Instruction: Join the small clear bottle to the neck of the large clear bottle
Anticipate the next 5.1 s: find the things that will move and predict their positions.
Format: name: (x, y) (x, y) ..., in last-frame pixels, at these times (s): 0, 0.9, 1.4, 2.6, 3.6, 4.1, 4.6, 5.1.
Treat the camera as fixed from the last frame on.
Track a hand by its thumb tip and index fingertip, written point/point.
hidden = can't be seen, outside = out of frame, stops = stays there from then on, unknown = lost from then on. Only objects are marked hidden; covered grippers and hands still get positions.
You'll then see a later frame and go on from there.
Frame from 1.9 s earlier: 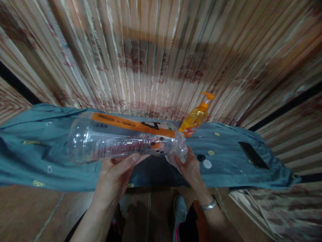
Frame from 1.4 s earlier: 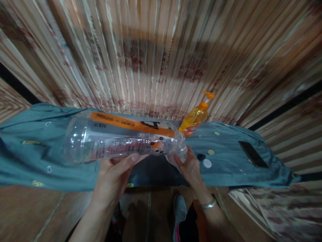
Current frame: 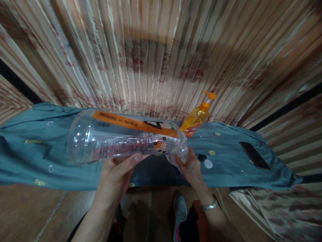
small clear bottle with white tissue: (182, 153) (182, 154) (182, 154) (182, 154) (181, 154) (181, 154) (177, 153) (178, 146)
left hand: (144, 151)/(138, 134) (143, 152)/(140, 136) (142, 152)/(137, 135) (143, 152)/(141, 142) (143, 152)/(139, 138) (143, 152)/(140, 141) (145, 151)/(142, 143) (136, 142)/(131, 136)

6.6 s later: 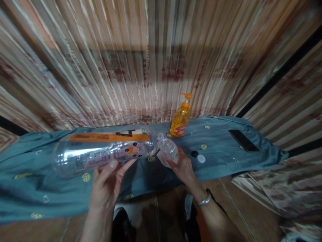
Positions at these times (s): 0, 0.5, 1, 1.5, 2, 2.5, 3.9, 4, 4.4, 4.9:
large clear bottle with orange label: (106, 151) (103, 150) (101, 148) stops
left hand: (118, 159)/(115, 155) (120, 160)/(115, 163) (120, 159)/(116, 166) (122, 158)/(119, 166) (123, 159)/(120, 159) stops

